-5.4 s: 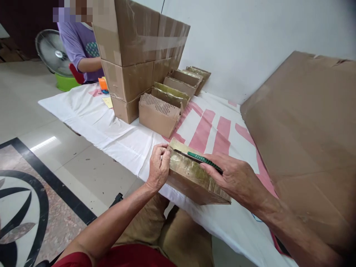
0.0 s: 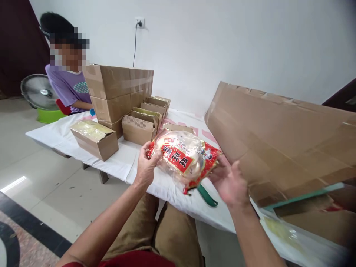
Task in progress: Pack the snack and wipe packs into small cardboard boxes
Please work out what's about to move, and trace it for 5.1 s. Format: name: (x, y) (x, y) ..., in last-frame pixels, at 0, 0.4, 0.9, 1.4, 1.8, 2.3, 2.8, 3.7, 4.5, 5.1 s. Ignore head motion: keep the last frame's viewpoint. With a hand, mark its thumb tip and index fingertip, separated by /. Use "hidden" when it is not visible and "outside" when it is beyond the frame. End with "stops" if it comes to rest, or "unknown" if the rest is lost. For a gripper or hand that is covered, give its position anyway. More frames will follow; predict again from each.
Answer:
small cardboard box with taped flaps: (179, 129) (179, 129) (179, 129) (179, 129) (179, 129) (179, 129) (179, 129) (179, 129) (168, 157) (169, 157)
red and clear snack pack: (182, 157) (197, 133) (212, 106) (159, 145) (135, 139) (134, 136) (136, 133) stops
left hand: (162, 150)/(153, 143) (161, 138)/(152, 121) (168, 118)/(161, 102) (139, 150)/(136, 143) (128, 151)/(121, 146) (133, 153)/(127, 142) (117, 147)/(110, 140) (161, 155)/(159, 140) (144, 174)/(141, 174) (146, 168)/(138, 156)
right hand: (229, 158)/(208, 151) (214, 148)/(228, 133) (223, 131)/(239, 120) (172, 155)/(178, 149) (148, 146)/(150, 143) (146, 151)/(151, 146) (147, 156)/(149, 149) (199, 159)/(202, 153) (189, 196)/(197, 174) (198, 173)/(193, 160)

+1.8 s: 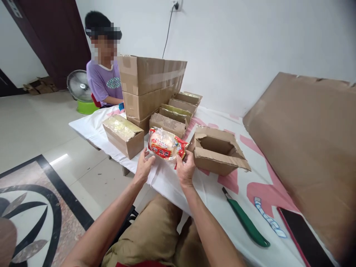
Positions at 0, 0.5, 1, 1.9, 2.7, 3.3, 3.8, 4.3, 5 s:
small cardboard box with taped flaps: (217, 152) (217, 152) (217, 152) (217, 152) (206, 190) (207, 190) (201, 189) (151, 152) (151, 154)
red and clear snack pack: (166, 145) (163, 140) (166, 136) stops
left hand: (154, 155)/(147, 147) (158, 157)/(152, 143) (142, 147)/(135, 139) (191, 165)/(190, 147) (176, 192)/(171, 188) (177, 181)/(167, 164) (170, 183)/(170, 176) (129, 150)/(128, 146) (138, 164)/(130, 153)
right hand: (178, 153)/(180, 150) (173, 156)/(178, 151) (172, 161)/(175, 153) (246, 180)/(249, 171) (236, 234)/(251, 208) (255, 208)/(241, 184) (220, 211)/(228, 191) (164, 168)/(171, 152) (165, 180)/(168, 168)

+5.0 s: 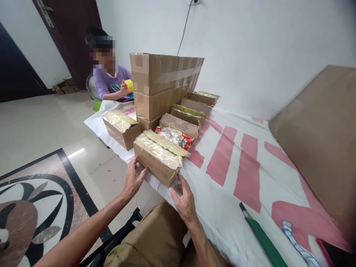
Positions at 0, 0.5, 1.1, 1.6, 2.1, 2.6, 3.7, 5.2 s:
small cardboard box with taped flaps: (158, 157) (158, 158) (159, 159) (159, 156) (161, 156) (163, 154) (168, 148) (178, 137)
left hand: (144, 166)/(137, 155) (145, 165)/(139, 155) (154, 179)/(148, 163) (161, 177)/(148, 160) (161, 174)/(147, 159) (164, 173)/(150, 156) (169, 166)/(156, 150) (180, 153)/(169, 138)

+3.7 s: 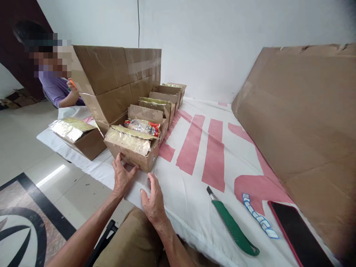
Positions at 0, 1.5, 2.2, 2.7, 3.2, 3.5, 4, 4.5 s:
small cardboard box with taped flaps: (132, 148) (144, 133) (147, 132) (148, 132) (148, 132) (147, 132) stops
left hand: (137, 166)/(121, 152) (150, 149)/(136, 136) (151, 148)/(137, 135) (149, 148)/(134, 135) (150, 148)/(135, 135) (147, 148)/(137, 135) (99, 155)/(93, 141) unknown
right hand: (144, 191)/(147, 173) (143, 192)/(146, 174) (141, 193)/(144, 174) (137, 195)/(140, 180) (139, 195)/(141, 177) (141, 193)/(144, 174) (147, 186)/(149, 175) (145, 184)/(150, 176)

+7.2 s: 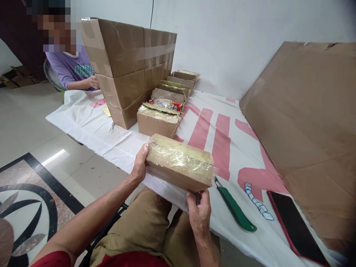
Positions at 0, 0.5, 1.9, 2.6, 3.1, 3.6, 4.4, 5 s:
small cardboard box with taped flaps: (180, 163) (183, 164) (188, 162) (181, 164) (181, 164) (179, 160) (179, 162) (173, 164)
left hand: (147, 145)/(154, 142) (153, 162)/(154, 147) unknown
right hand: (189, 190)/(194, 183) (214, 190)/(218, 181) (143, 150)/(144, 152) (202, 167)/(201, 159) (202, 166)/(201, 165) (184, 169)/(183, 164) (181, 168)/(180, 169) (177, 162)/(177, 162)

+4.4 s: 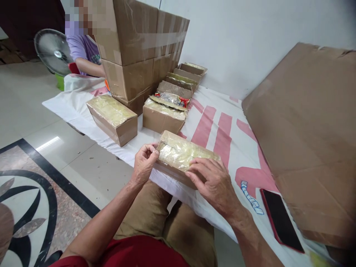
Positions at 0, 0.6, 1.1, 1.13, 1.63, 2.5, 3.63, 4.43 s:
green utility knife: (236, 209) (236, 209) (236, 209) (236, 209) (236, 209) (236, 209) (240, 173) (189, 148)
small cardboard box with taped flaps: (185, 159) (178, 161) (185, 169) (185, 171) (185, 183) (187, 169) (191, 161) (189, 162)
left hand: (160, 150)/(153, 154) (156, 159)/(151, 159) (152, 161)/(149, 163) (152, 162)/(148, 164) (146, 173)/(142, 172) (155, 157)/(152, 158) (168, 151)/(171, 137) (166, 153)/(169, 136)
right hand: (190, 166)/(189, 167) (185, 160)/(185, 160) (209, 168)/(212, 159) (209, 169)/(212, 161) (210, 184)/(212, 171) (218, 152)/(214, 156) (232, 178)/(225, 170) (194, 151)/(191, 150)

